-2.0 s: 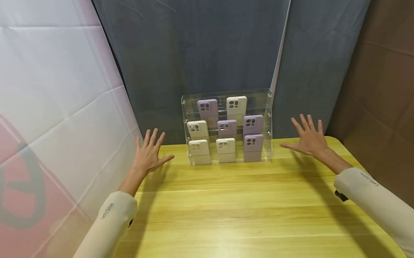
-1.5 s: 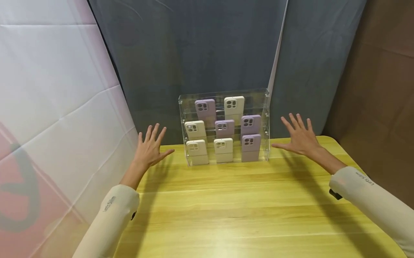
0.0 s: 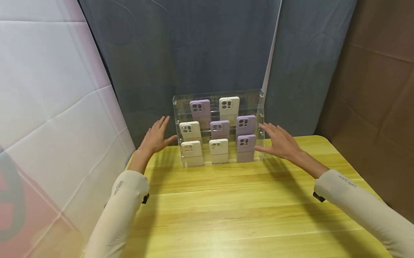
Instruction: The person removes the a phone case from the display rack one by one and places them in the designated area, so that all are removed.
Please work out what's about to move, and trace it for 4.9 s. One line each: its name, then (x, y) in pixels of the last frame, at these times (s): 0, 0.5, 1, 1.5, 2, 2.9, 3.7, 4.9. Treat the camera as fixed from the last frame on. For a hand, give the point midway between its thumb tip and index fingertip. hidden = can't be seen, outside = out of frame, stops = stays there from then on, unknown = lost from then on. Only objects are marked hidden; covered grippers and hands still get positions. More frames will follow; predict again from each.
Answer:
purple phone case: (246, 148) (246, 148) (246, 148) (246, 148) (246, 148) (244, 144) (242, 136) (210, 158)
right hand: (248, 137) (246, 139) (245, 141) (243, 138) (244, 137) (243, 133) (240, 124) (208, 141)

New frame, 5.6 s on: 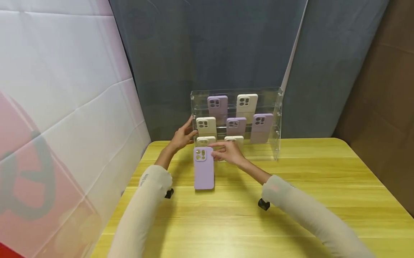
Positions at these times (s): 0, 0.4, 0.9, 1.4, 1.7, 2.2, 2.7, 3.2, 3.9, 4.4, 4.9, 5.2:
purple phone case: (204, 168) (194, 174) (187, 179) (184, 183) (184, 185) stops
right hand: (201, 150) (193, 155) (186, 160) (184, 166) (184, 168) (184, 169) (186, 167) (190, 164) (202, 157) (210, 153) (222, 147) (229, 144)

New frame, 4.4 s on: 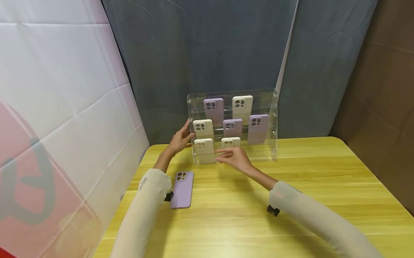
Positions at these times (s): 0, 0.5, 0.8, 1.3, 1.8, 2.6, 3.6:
cream white phone case: (231, 144) (231, 144) (231, 144) (231, 144) (231, 144) (229, 148) (223, 140)
right hand: (208, 155) (219, 149) (226, 145) (234, 141) (234, 140) (228, 139) (223, 129)

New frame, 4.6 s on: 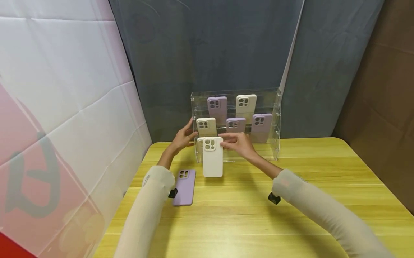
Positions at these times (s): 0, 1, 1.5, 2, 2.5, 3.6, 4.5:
cream white phone case: (213, 157) (206, 177) (203, 183) stops
right hand: (211, 140) (204, 159) (202, 166) (201, 168) (202, 169) (205, 151) (204, 138)

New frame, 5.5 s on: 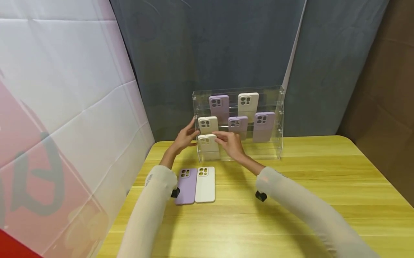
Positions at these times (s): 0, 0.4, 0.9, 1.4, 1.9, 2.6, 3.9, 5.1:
cream white phone case: (208, 146) (209, 141) (214, 141) (220, 151) (224, 159) (225, 166) (225, 182) (225, 183)
right hand: (205, 136) (206, 131) (211, 128) (216, 136) (219, 142) (220, 148) (220, 164) (222, 166)

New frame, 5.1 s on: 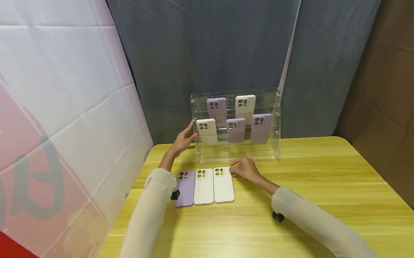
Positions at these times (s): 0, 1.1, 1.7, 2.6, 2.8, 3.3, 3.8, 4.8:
purple phone case: (261, 129) (261, 129) (261, 129) (260, 127) (260, 128) (259, 124) (261, 117) (248, 147)
right hand: (221, 168) (245, 147) (262, 131) (260, 117) (259, 118) (259, 113) (262, 107) (246, 131)

